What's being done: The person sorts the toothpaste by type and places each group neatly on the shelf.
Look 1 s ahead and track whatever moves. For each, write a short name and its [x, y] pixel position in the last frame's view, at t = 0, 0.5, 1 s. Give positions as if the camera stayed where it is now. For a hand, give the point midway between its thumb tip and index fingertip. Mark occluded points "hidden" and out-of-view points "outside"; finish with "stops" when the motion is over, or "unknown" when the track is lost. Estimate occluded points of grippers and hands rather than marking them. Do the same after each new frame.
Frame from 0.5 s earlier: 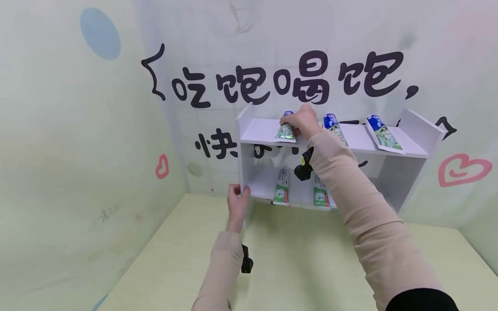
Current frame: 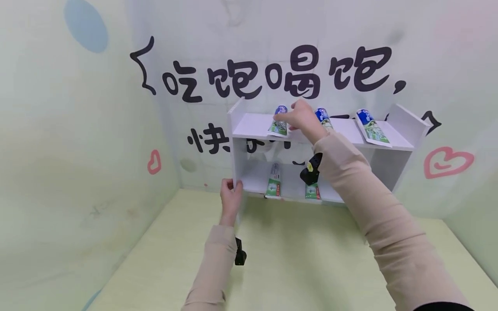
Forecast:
right hand: [277, 112] [280, 122] [301, 157]

